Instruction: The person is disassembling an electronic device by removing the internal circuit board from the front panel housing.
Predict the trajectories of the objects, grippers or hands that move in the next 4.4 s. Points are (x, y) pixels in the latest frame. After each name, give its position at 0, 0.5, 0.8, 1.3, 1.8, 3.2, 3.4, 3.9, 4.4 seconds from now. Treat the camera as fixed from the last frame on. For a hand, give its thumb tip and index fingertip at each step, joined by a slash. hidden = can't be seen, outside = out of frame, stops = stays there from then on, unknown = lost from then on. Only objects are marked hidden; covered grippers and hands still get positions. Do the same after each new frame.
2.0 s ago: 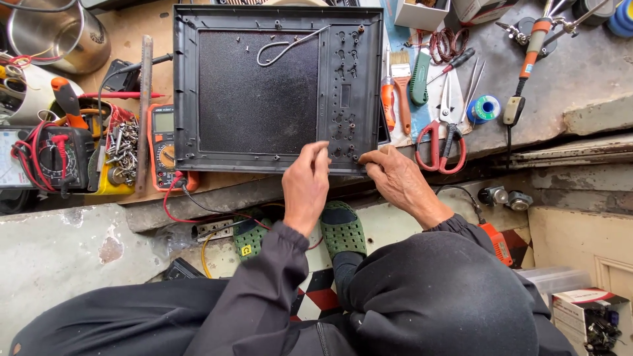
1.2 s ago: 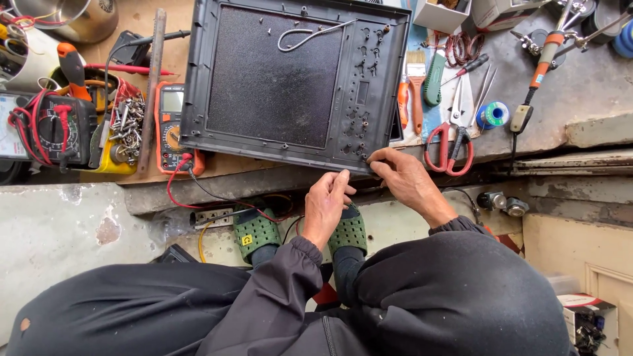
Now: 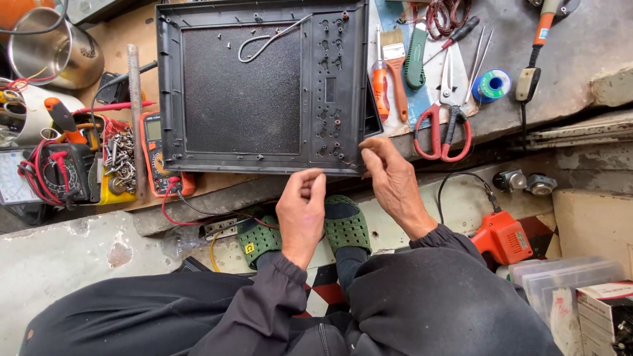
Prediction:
black plastic front panel housing: (262, 87) (264, 99) (271, 98) (269, 101) (261, 96) (262, 92) (262, 91) (268, 95) (261, 102)
looped metal wire tool: (269, 40) (269, 40) (269, 40) (276, 56) (398, 112) (412, 149) (412, 148) (431, 143) (392, 145)
left hand: (323, 180)/(322, 174) (219, 164)/(223, 171) (224, 160)/(226, 168) (225, 161)/(233, 171) (293, 185)/(293, 188) (345, 161)/(340, 160) (344, 163)/(337, 161) (323, 204)/(321, 204) (335, 191)/(335, 170)
right hand: (366, 152)/(361, 146) (362, 134)/(357, 132) (311, 76)/(311, 69) (301, 45)/(298, 45) (375, 133)/(375, 131) (398, 152)/(392, 153) (399, 153)/(392, 153) (415, 144)/(412, 146) (376, 155)/(373, 156)

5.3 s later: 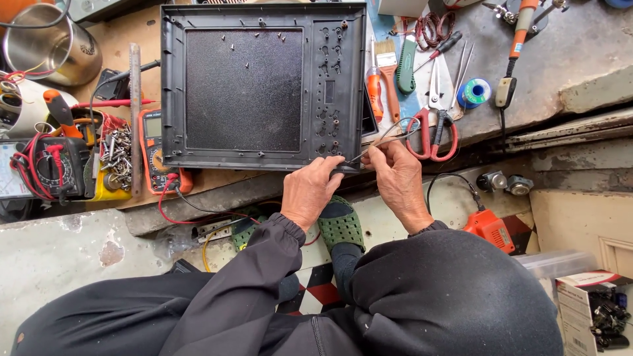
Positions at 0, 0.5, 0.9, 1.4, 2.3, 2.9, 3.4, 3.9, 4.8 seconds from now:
black plastic front panel housing: (263, 87) (262, 85) (264, 85) (263, 87) (265, 90) (264, 90) (266, 104) (255, 110) (287, 69)
looped metal wire tool: (389, 136) (406, 135) (412, 137) (427, 135) (437, 133) hidden hidden hidden hidden
left hand: (339, 176)/(341, 160) (339, 174)/(345, 162) (345, 178)/(346, 164) (366, 197)/(363, 192) (364, 170)/(364, 174) (270, 162)/(275, 165) (262, 176)/(266, 182) (219, 165)/(223, 158) (214, 91)/(215, 84)
right hand: (371, 148)/(365, 151) (387, 143)/(383, 146) (395, 143)/(391, 144) (410, 140)/(407, 142) (416, 138)/(413, 140) (424, 111)/(429, 94) (378, 24)/(377, 23) (344, 55)/(352, 61) (358, 93)/(373, 98)

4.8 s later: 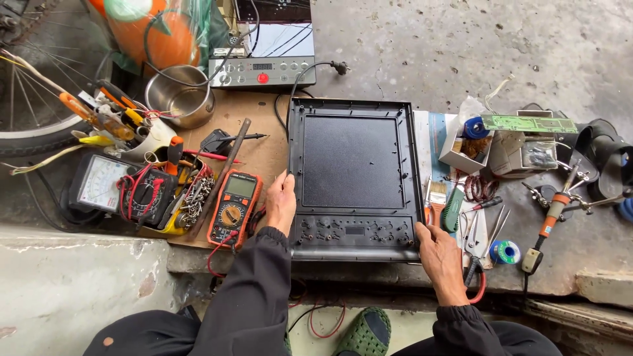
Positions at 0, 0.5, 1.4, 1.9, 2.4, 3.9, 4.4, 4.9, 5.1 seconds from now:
black plastic front panel housing: (354, 180) (345, 185) (344, 171) (343, 172) (343, 171) (345, 176) stops
left hand: (290, 176)/(290, 169) (274, 245)/(273, 238) (293, 238)/(286, 232) (297, 240)/(285, 233) (298, 238)/(286, 236) (300, 240)/(290, 236) (300, 239)/(289, 235) (307, 238)/(293, 232) (308, 238)/(295, 233)
right hand: (414, 225)/(420, 229) (411, 240)/(414, 241) (418, 242)/(415, 235) (419, 246)/(415, 238) (420, 247)/(417, 240) (406, 243)/(410, 243) (407, 246)/(410, 242) (407, 253)/(410, 243) (407, 246)/(415, 239)

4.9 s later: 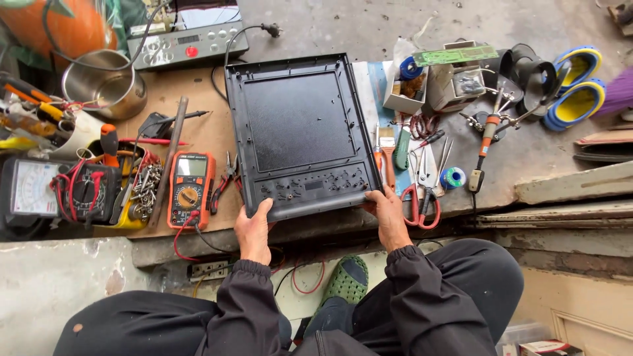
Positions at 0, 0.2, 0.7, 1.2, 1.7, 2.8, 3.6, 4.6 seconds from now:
black plastic front panel housing: (302, 136) (301, 136) (305, 136) (304, 133) (310, 126) (280, 160) (272, 160) (305, 125)
left hand: (272, 199)/(258, 198) (273, 199)/(260, 198) (275, 202)/(261, 197) (250, 192)/(255, 192) (239, 141)/(244, 147) (207, 201)/(221, 200) (200, 202)/(213, 200) (244, 141)/(247, 147)
right hand: (368, 194)/(370, 184) (366, 186)/(374, 180) (368, 180)/(374, 176) (376, 178)/(377, 176) (396, 125)/(395, 132) (374, 154)/(358, 168) (356, 161)/(353, 163) (386, 135)/(385, 142)

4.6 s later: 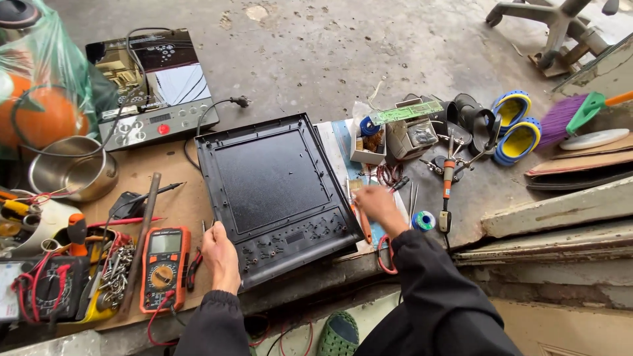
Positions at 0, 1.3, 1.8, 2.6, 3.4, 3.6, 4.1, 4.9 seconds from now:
long circuit board with display and cable: (408, 112) (392, 99) (341, 182) outside (197, 344) (197, 343) (196, 346) (200, 349)
left hand: (218, 223)/(223, 227) (220, 216)/(215, 206) (313, 249)/(280, 221) (252, 308)/(261, 290) (255, 314)/(252, 302) (253, 313)/(256, 299) (244, 315)/(254, 302) (249, 319)/(259, 305)
right hand: (354, 195)/(356, 200) (380, 123)/(377, 124) (327, 226)/(325, 217) (309, 278)/(301, 268) (306, 282)/(291, 270) (301, 284)/(291, 271) (302, 283)/(291, 271) (286, 299)/(283, 277)

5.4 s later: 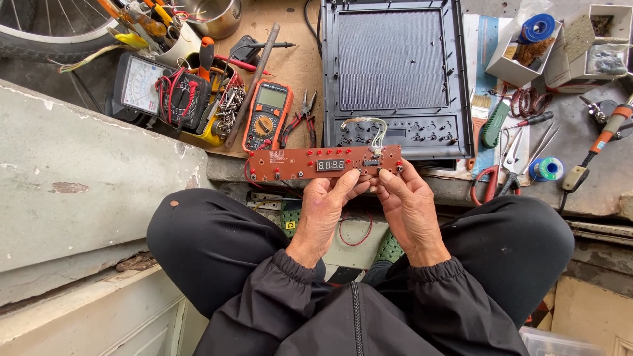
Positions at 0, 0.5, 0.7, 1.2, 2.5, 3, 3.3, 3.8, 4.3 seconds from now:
long circuit board with display and cable: (325, 163) (325, 164) (325, 163) (328, 164) (334, 177) (335, 171) (333, 173) (314, 164) (315, 164)
left hand: (358, 175)/(361, 168) (359, 176)/(359, 169) (359, 176)/(359, 169) (360, 178)/(360, 171) (360, 199)/(360, 188) (356, 191)/(359, 185) (354, 187)/(358, 182) (334, 176)/(343, 172) (333, 179)/(341, 175)
right hand: (385, 174)/(388, 154) (384, 174)/(388, 153) (385, 174)/(387, 154) (393, 174)/(391, 156) (404, 161)/(395, 154) (407, 157)/(396, 148) (411, 154)/(393, 144) (396, 165)/(379, 155) (391, 170)/(382, 157)

